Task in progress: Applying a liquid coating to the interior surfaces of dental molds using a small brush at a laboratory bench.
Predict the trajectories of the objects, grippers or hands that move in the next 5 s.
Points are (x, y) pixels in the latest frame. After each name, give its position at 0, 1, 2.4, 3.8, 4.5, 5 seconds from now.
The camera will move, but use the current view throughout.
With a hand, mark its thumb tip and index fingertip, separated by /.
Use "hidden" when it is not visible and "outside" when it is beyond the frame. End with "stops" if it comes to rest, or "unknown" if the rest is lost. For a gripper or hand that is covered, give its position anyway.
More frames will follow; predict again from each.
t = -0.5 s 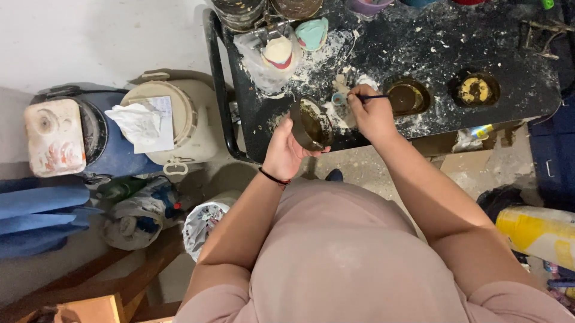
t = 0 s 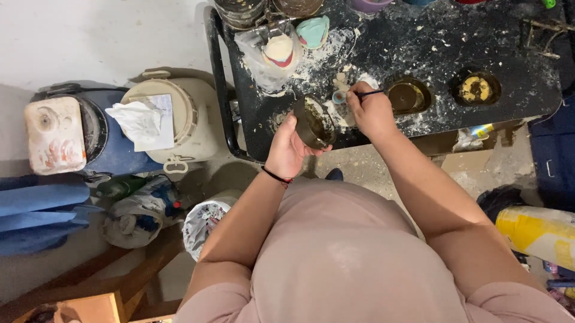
small blue-handled brush: (368, 93) (376, 125) (370, 130) (370, 101) (384, 130) (398, 137)
left hand: (294, 116)/(312, 106) (300, 112)/(323, 129) (314, 116)/(313, 90) (308, 122)/(305, 96) (316, 129)/(313, 93) (318, 143)/(306, 88)
right hand: (352, 92)/(350, 94) (342, 117)/(345, 126) (339, 125)/(341, 132) (353, 96)/(349, 97) (348, 122)/(347, 127) (373, 116)/(359, 112)

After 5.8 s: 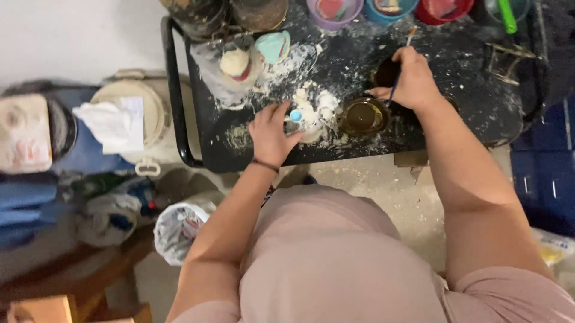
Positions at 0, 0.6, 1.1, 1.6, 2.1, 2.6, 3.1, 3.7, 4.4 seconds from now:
small blue-handled brush: (400, 67) (310, 131) outside outside outside hidden hidden hidden hidden
small bottle with light blue top: (295, 117) (268, 141) outside hidden hidden hidden hidden hidden hidden
green-handled scoop: (507, 15) (507, 15) (507, 15) (507, 15) (507, 15) (507, 15) (507, 15) (507, 15) outside
left hand: (305, 132)/(289, 105) (278, 145)/(268, 131) outside outside outside outside outside/(165, 322) (223, 227)/(218, 250) (309, 191)/(303, 178)
right hand: (372, 92)/(397, 58) (299, 132)/(283, 126) outside outside outside (130, 319)/(129, 321) (242, 235)/(239, 232) (539, 80)/(546, 72) (537, 4)/outside

